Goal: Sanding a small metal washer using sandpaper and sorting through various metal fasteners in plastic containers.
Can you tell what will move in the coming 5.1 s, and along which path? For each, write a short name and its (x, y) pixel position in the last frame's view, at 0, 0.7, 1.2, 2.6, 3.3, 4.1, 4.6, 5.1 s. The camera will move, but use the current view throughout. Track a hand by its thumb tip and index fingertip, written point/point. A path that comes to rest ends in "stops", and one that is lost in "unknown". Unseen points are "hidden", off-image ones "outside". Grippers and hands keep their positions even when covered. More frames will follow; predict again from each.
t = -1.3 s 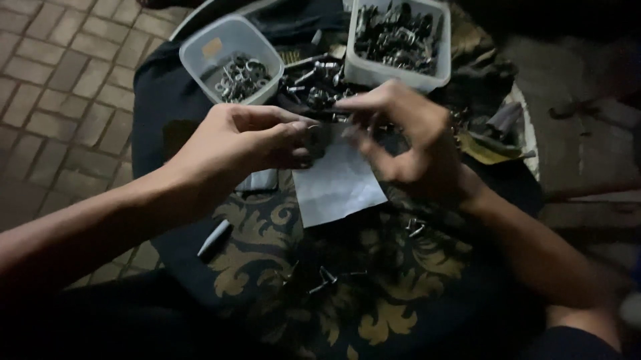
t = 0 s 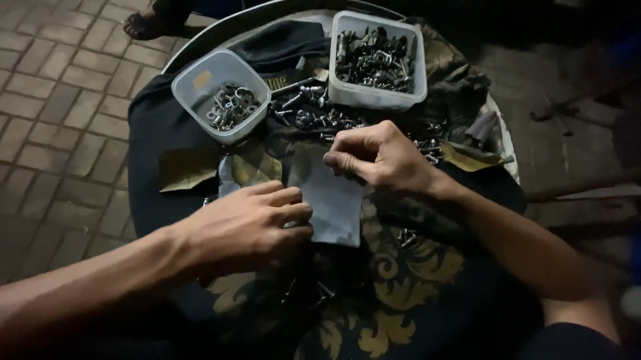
small metal washer: hidden hidden hidden hidden (287, 174) (260, 191) (280, 173) (288, 172)
gray sandpaper sheet: (329, 200) (322, 212) (319, 212) (325, 226) stops
left hand: (294, 243)/(305, 234) (318, 189)/(310, 181) (341, 127)/(328, 155) (324, 200)/(336, 173) (343, 175)/(358, 134) (342, 158)/(352, 125) (350, 168)/(367, 136) (349, 194)/(370, 152)
right hand: (324, 162)/(336, 175) (324, 159)/(323, 167) (343, 172)/(335, 170) (317, 156)/(303, 140) (288, 182)/(282, 174) (285, 196)/(252, 200) (295, 178)/(281, 182) (309, 192)/(292, 190)

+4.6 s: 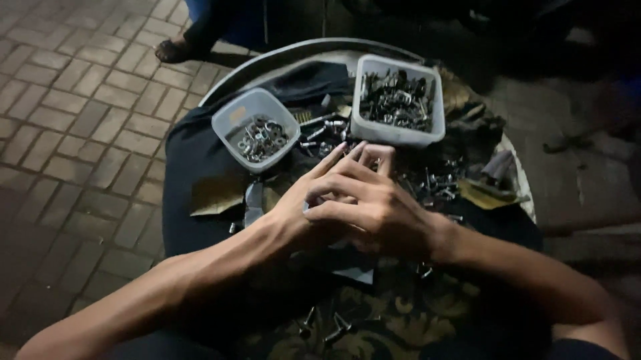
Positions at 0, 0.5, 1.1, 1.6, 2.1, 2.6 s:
small metal washer: (309, 207) (318, 207) (330, 208) (311, 235) (321, 214) (320, 205)
left hand: (372, 202)/(390, 173) (369, 226)/(392, 188) (356, 218)/(390, 182) (370, 228)/(388, 198) (364, 227)/(380, 179) (368, 226)/(393, 190)
right hand: (323, 213)/(309, 216) (337, 228)/(320, 225) (348, 216)/(333, 216) (314, 238)/(309, 224) (315, 223)/(312, 201) (334, 214)/(317, 217)

